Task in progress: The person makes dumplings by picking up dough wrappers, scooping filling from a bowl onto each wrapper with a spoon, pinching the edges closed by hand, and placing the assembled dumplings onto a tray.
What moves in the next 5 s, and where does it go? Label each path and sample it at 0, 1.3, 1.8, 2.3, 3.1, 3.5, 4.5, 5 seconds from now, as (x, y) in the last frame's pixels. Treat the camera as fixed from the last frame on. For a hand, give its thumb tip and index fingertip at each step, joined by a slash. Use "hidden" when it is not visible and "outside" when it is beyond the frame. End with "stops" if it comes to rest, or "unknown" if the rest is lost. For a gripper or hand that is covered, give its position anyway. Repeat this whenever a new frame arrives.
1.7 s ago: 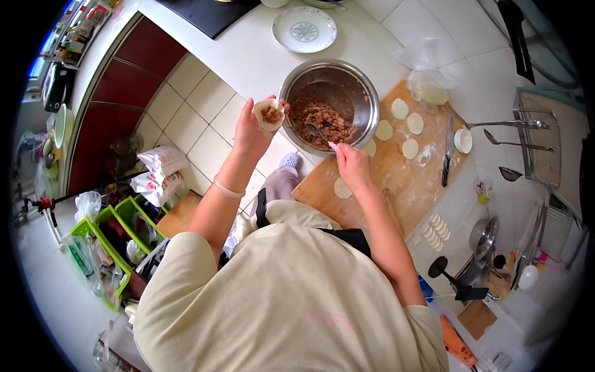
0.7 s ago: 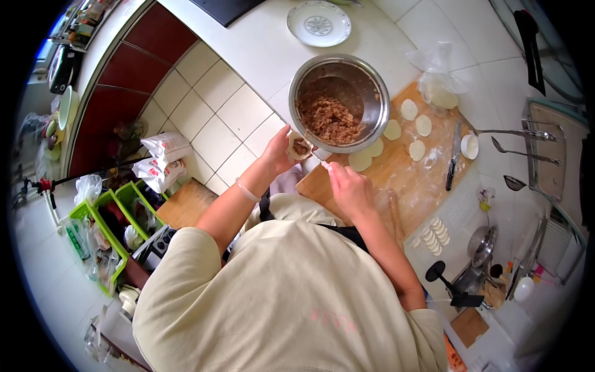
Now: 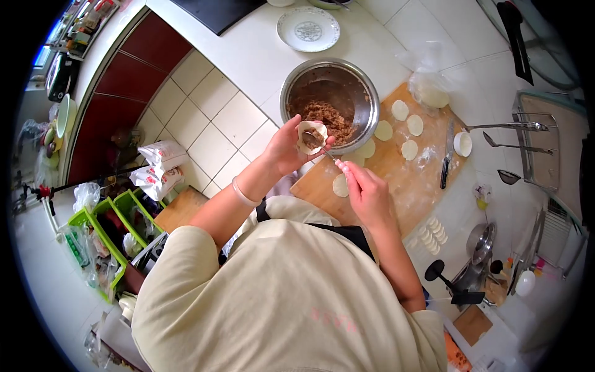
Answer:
pink-handled metal spoon: (328, 154) (333, 135) stops
dumpling wrapper with filling: (311, 138) (357, 152) (366, 168) (372, 172) (375, 172) (373, 174) (369, 170) (385, 169)
left hand: (298, 116)/(323, 124) (347, 128)/(371, 136) (368, 180)/(380, 148) (370, 180)/(381, 142) (374, 180)/(382, 144) (373, 186)/(391, 149) (365, 180)/(388, 139) (378, 174)/(389, 133)
right hand: (350, 171)/(346, 165) (367, 168)/(371, 164) (376, 171)/(384, 163) (387, 179)/(396, 173) (389, 178)/(400, 171) (384, 179)/(391, 171) (374, 172)/(380, 169) (373, 169)/(394, 142)

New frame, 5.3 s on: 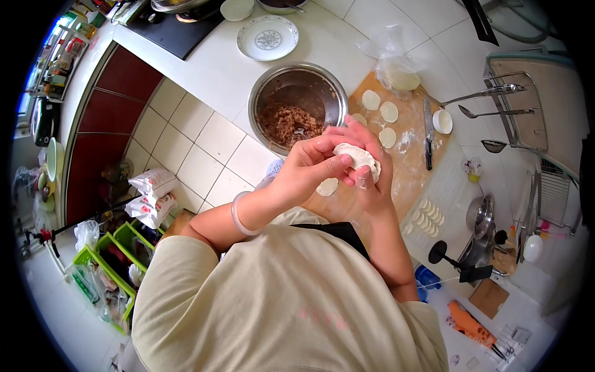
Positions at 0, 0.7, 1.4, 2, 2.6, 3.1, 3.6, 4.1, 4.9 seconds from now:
dumpling wrapper with filling: (358, 161) (364, 157) (356, 164) (360, 167) (393, 154) (402, 175) (406, 178) (425, 210) (407, 142)
left hand: (347, 155)/(359, 147) (334, 138)/(343, 118) (357, 145)/(377, 152) (362, 149)/(382, 153) (380, 136)/(398, 125) (386, 170)/(392, 160) (391, 179)/(393, 169) (414, 207)/(415, 202) (357, 188)/(356, 185)
right hand: (362, 171)/(351, 119) (389, 142)/(350, 145) (371, 145)/(344, 141) (373, 146)/(348, 146) (425, 142)/(378, 146) (395, 175)/(407, 123) (412, 183)/(422, 181) (427, 213)/(438, 205) (408, 138)/(408, 136)

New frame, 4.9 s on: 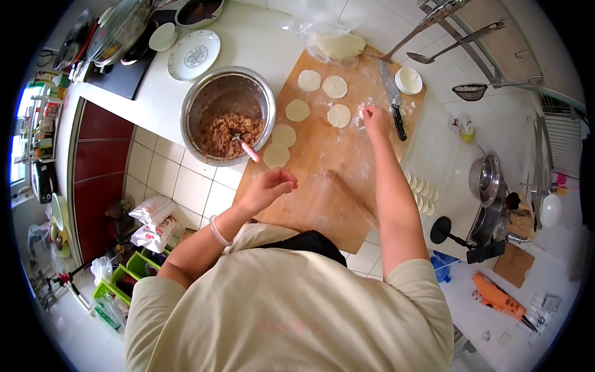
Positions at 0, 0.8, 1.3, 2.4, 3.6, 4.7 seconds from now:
pink-handled metal spoon: (244, 144) (244, 144) (244, 144) (244, 144) (224, 136) (214, 134)
dumpling wrapper with filling: (363, 114) (406, 218) (400, 216) stops
round dumpling wrapper: (284, 136) (284, 136) (284, 136) (283, 140) (171, 136) (197, 130)
left hand: (292, 185)/(293, 181) (363, 170)/(358, 177) (307, 179)/(307, 180) (266, 189)/(268, 189) (157, 134)/(172, 122) (176, 125)/(195, 112)
right hand: (364, 110)/(364, 108) (409, 217)/(409, 214) (404, 212)/(405, 212) (290, 135)/(294, 133) (218, 136)/(226, 140) (211, 154)/(208, 144)

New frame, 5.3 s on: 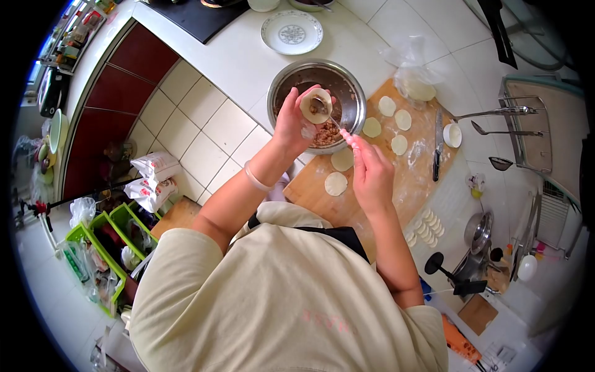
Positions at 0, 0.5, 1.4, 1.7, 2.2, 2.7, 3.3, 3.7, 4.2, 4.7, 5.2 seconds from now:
pink-handled metal spoon: (337, 126) (342, 121) (309, 137) (305, 145) (293, 160) (322, 131) (332, 136) (341, 141) stops
round dumpling wrapper: (316, 106) (314, 105) (264, 144) (276, 148) (274, 153) (282, 140) (338, 143) (354, 173) (367, 175) (376, 178) (370, 178)
left hand: (294, 88)/(320, 86) (290, 86)/(319, 84) (249, 130)/(271, 132) (263, 129)/(282, 134) (261, 135)/(282, 140) (267, 124)/(291, 124) (320, 121)/(348, 129) (358, 176)/(364, 159) (356, 183)/(365, 156) (362, 184)/(370, 155) (366, 190)/(383, 150)
right hand: (356, 148)/(354, 136) (361, 144)/(359, 133) (326, 143)/(321, 140) (322, 155)/(318, 149) (310, 175)/(309, 165) (338, 146)/(336, 135) (344, 164)/(346, 159) (362, 169)/(369, 165) (369, 180)/(381, 174) (380, 181)/(387, 178) (371, 183)/(378, 177)

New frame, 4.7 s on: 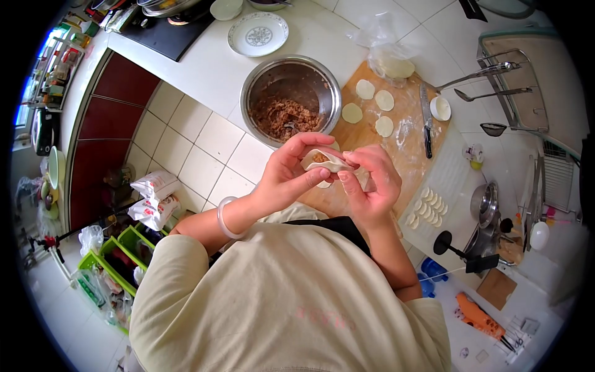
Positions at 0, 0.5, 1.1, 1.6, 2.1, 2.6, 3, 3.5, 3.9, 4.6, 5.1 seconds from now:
round dumpling wrapper: (325, 161) (320, 162) (323, 161) (329, 160) (332, 151) (336, 146) (331, 145) (338, 151) (344, 157) (369, 135) (386, 157)
left hand: (325, 171)/(330, 139) (332, 176)/(342, 132) (329, 173)/(338, 126) (327, 172)/(335, 123) (325, 145)/(340, 138) (328, 147)/(340, 140) (335, 137)/(352, 118) (341, 134)/(364, 139) (348, 139)/(370, 142) (373, 135)/(382, 123) (374, 154)/(377, 145)
right hand: (343, 165)/(349, 160) (336, 168)/(341, 160) (332, 163)/(339, 157) (326, 158)/(333, 153) (344, 166)/(335, 103) (360, 142)/(339, 118) (354, 124)/(319, 137) (357, 130)/(326, 130) (364, 130)/(327, 139) (395, 128)/(350, 136) (401, 162)/(377, 122)

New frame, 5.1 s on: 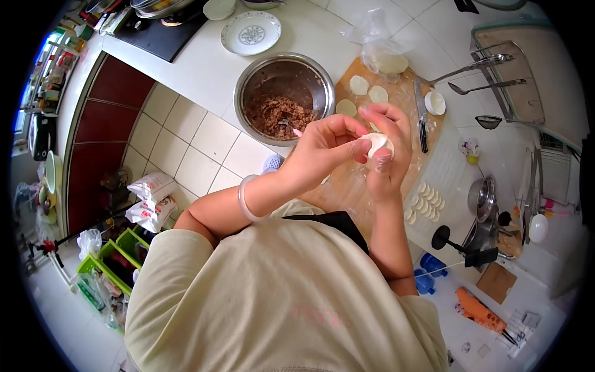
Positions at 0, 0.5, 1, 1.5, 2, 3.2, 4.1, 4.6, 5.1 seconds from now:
pink-handled metal spoon: (294, 129) (294, 129) (294, 129) (294, 129) (294, 129) (294, 129) (290, 127) (286, 108) (269, 123)
round dumpling wrapper: (377, 146) (370, 140) (392, 169) (400, 134) (394, 174) (418, 218) (418, 218) hidden hidden
round dumpling wrapper: (325, 144) (325, 144) (325, 144) (325, 144) (325, 144) (320, 146) (283, 151) (230, 133) (227, 134)
left hand: (365, 146)/(369, 137) (360, 144)/(359, 134) (386, 170)/(388, 166) (384, 160)/(382, 154) (364, 174)/(366, 174) (313, 180)/(314, 180) (276, 145)/(285, 139) (222, 126)/(234, 117) (216, 126)/(228, 120)
right hand: (393, 152)/(368, 113) (379, 147)/(392, 143) (398, 179)/(404, 176) (405, 133)/(405, 131) (397, 173)/(397, 170) (321, 143)/(325, 128) (310, 136)/(314, 130) (297, 110)/(300, 112) (284, 123)/(284, 123)

